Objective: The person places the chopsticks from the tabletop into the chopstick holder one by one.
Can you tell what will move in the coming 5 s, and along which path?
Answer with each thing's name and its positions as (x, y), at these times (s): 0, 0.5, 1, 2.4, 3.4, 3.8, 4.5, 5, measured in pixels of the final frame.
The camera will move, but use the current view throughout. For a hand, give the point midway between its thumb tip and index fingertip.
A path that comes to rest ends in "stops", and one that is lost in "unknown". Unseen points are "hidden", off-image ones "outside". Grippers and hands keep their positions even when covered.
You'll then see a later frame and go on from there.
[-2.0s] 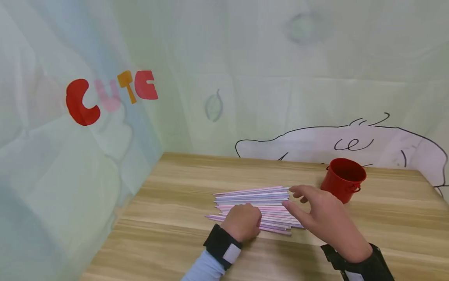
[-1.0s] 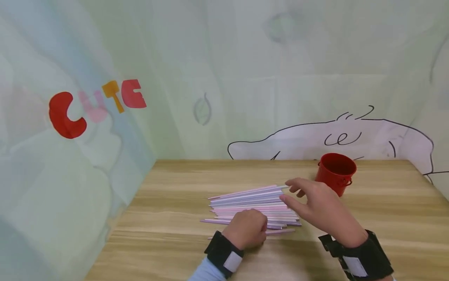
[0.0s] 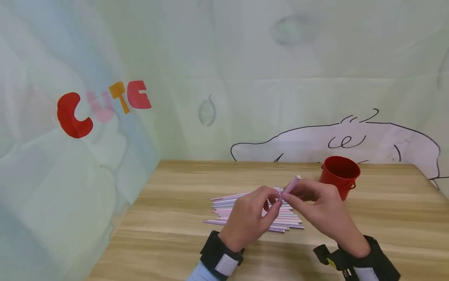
pink chopstick: (280, 197) (311, 180) (332, 169) (352, 167) (360, 176) stops
purple chopstick: (244, 226) (244, 226) (244, 226) (244, 226) (244, 226) (245, 227) (257, 225) (268, 218)
left hand: (270, 200) (271, 206) (269, 212) (255, 228) (254, 224) (257, 224) (269, 219) (275, 210)
right hand: (276, 194) (310, 173) (329, 163) (349, 155) (339, 157) (323, 164) (300, 176) (291, 183)

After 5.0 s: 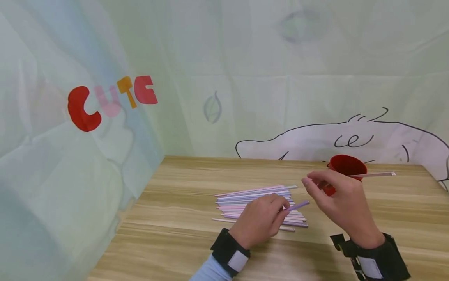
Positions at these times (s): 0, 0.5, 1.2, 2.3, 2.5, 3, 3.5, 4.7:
purple chopstick: (272, 215) (280, 205) (285, 201) (312, 184) (318, 181) (335, 172) (351, 164) (367, 167)
left hand: (279, 208) (277, 199) (279, 198) (281, 211) (280, 214) (276, 220) (270, 225) (269, 225)
right hand: (295, 181) (289, 188) (285, 192) (317, 170) (322, 167) (337, 160) (352, 155) (370, 151)

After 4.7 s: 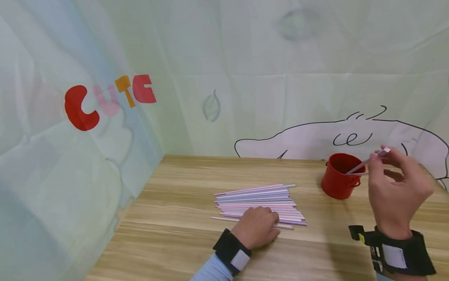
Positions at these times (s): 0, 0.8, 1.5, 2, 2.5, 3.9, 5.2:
purple chopstick: (362, 165) (370, 172) stops
pale pink chopstick: (253, 222) (252, 225) (256, 224) (262, 222) (267, 222) (280, 203) (295, 199)
left hand: (268, 224) (263, 223) (267, 221) (274, 220) (279, 217) (280, 198) (282, 201)
right hand: (368, 150) (356, 151) (325, 162) (315, 167) (307, 172) (286, 192) (299, 185)

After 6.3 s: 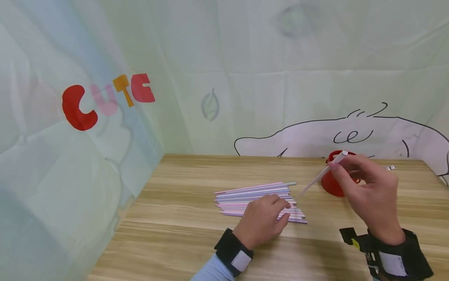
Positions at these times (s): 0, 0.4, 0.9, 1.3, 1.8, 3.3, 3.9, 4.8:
pale pink chopstick: (321, 175) (335, 166) (357, 159) (365, 157) (364, 160) (379, 170) stops
purple chopstick: (265, 218) (265, 218) (265, 218) (264, 220) (264, 220) hidden (269, 225) (283, 223)
left hand: (279, 209) (275, 217) (272, 222) (271, 222) (269, 220) unknown
right hand: (323, 163) (334, 157) (356, 149) (365, 148) (364, 146) (340, 153) (333, 156) (321, 161)

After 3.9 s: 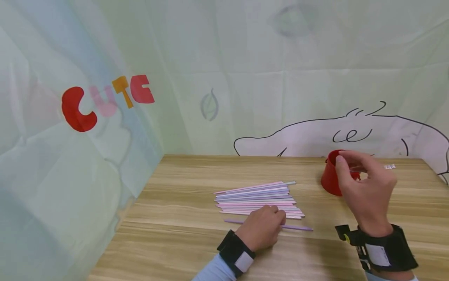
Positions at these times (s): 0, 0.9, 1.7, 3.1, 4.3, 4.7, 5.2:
purple chopstick: (269, 225) (283, 222) (287, 213) (288, 197) (309, 188) (314, 184) (319, 180)
left hand: (272, 223) (284, 219) (284, 210) (279, 198) (284, 214) (280, 215) (276, 216)
right hand: (331, 155) (320, 160) (309, 167) (285, 194) (305, 177) (312, 173) (317, 169)

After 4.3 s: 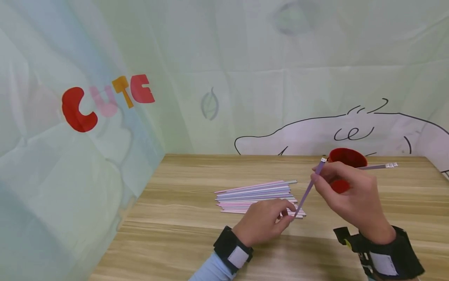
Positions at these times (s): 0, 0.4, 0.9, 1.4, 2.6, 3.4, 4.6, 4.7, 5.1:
purple chopstick: (309, 187) (315, 183) (320, 179) (329, 171) (353, 154) (362, 152) (355, 168) (355, 168) hidden
left hand: (284, 213) (280, 214) (276, 215) (273, 217) (272, 213) (272, 214) stops
right hand: (305, 176) (312, 172) (317, 168) (325, 162) (348, 150) (357, 146) (356, 144) (352, 145) (342, 149)

